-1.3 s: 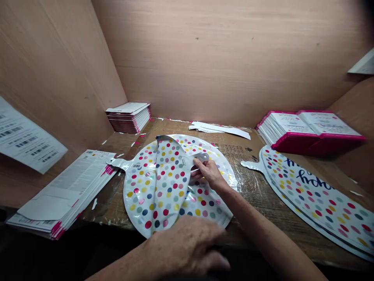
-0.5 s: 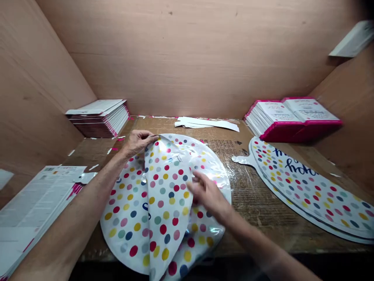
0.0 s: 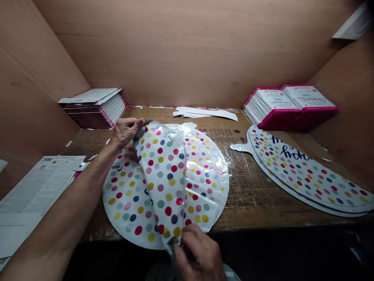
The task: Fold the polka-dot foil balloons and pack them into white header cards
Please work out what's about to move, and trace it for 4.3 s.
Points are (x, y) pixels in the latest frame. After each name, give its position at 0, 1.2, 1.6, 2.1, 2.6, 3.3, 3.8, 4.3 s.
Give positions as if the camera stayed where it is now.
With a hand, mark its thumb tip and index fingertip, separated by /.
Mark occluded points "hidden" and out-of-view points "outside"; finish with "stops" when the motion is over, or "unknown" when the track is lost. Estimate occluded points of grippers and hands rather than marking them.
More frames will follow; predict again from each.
polka-dot foil balloon: (172, 180) (181, 185) (184, 186) (178, 186) (178, 178) (188, 167) (175, 185) (165, 192)
left hand: (144, 120)/(136, 132) (150, 125)/(146, 137) (163, 175)/(160, 166) unknown
right hand: (183, 241)/(177, 244) (175, 171)/(173, 155) (170, 147)/(173, 148) (144, 127)/(146, 128) (163, 130)/(164, 123) (172, 233)/(176, 224) (207, 187)/(198, 178) (140, 169)/(134, 162)

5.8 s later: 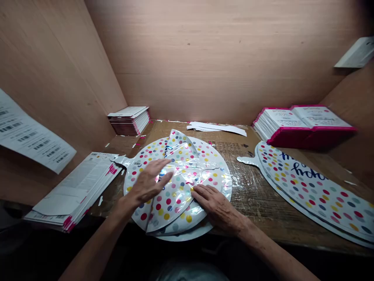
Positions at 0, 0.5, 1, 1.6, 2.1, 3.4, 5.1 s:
polka-dot foil balloon: (178, 181) (180, 155) (183, 157) (182, 155) (171, 180) (173, 169) hidden
left hand: (171, 176)/(172, 166) (148, 152)/(163, 159) (160, 161)/(162, 155) (175, 167)/(169, 155) (152, 194)/(157, 190) unknown
right hand: (202, 205)/(191, 193) (197, 155)/(200, 162) (201, 152)/(203, 156) (197, 170)/(193, 169) (184, 195)/(178, 187) (184, 169)/(183, 175) unknown

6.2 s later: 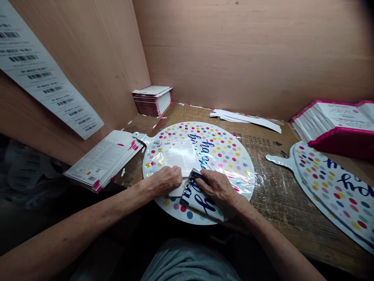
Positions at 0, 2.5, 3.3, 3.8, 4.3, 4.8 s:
white header card: (179, 164) (208, 166) (220, 190) (227, 198) (226, 193) (238, 186)
left hand: (175, 178)/(174, 180) (198, 163)/(199, 175) (224, 188)/(224, 173) (231, 195)/(231, 177) (229, 241)/(224, 223) (232, 206)/(215, 189)
right hand: (197, 178)/(199, 179) (196, 186)/(194, 187) (226, 210)/(223, 208) (235, 240)/(246, 240) (240, 234)/(234, 223) (255, 225)/(249, 213)

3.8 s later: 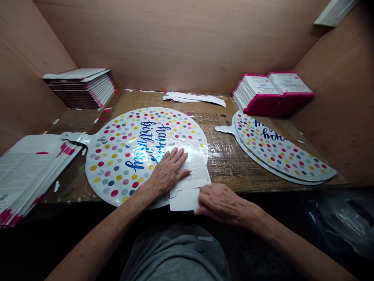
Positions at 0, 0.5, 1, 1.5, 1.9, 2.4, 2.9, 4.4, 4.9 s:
white header card: (189, 176) (185, 172) (195, 162) (154, 144) (83, 90) (74, 74) stops
polka-dot foil balloon: (146, 150) (146, 150) (146, 150) (146, 150) (146, 150) (129, 139) (138, 149) (157, 153) (164, 149)
left hand: (189, 171)/(188, 156) (187, 211)/(183, 198) (186, 181)/(173, 171) (139, 155)/(141, 156) (55, 91)/(57, 99) (101, 167)/(92, 157) (79, 162)/(89, 156) unknown
right hand: (195, 208)/(204, 204) (197, 201)/(193, 194) (207, 189)/(200, 181) (147, 163)/(151, 163) (114, 200)/(108, 198) (89, 150)/(96, 155) (96, 144)/(101, 149) (145, 122)/(148, 127) (180, 120)/(184, 127)

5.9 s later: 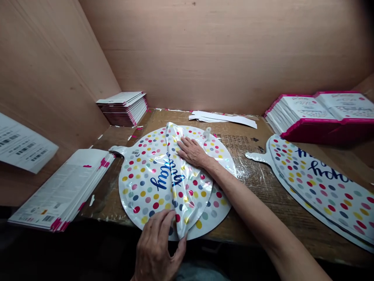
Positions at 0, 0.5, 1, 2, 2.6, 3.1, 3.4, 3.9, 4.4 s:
polka-dot foil balloon: (192, 178) (194, 181) (194, 175) (194, 180) (192, 146) (189, 145) (197, 146) (178, 172) (176, 165)
left hand: (183, 231)/(179, 211) (176, 253)/(184, 244) (190, 199)/(176, 210) (191, 170)/(192, 165) (168, 157)/(166, 151) (177, 159)/(172, 149) (178, 156)/(169, 145) (172, 176)/(168, 173) (155, 182)/(160, 171)
right hand: (178, 152)/(178, 143) (189, 154)/(187, 148) unknown

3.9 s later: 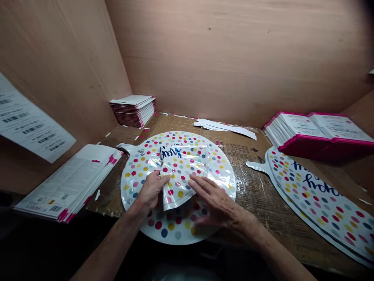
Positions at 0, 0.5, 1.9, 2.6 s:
polka-dot foil balloon: (182, 173) (179, 167) (182, 166) (170, 193)
left hand: (179, 176)/(173, 173) (161, 181)/(165, 172) (171, 162)/(168, 163) (163, 169)/(162, 167)
right hand: (191, 216)/(185, 182) (191, 166)/(188, 170) (191, 159)/(194, 163) (164, 181)/(168, 179)

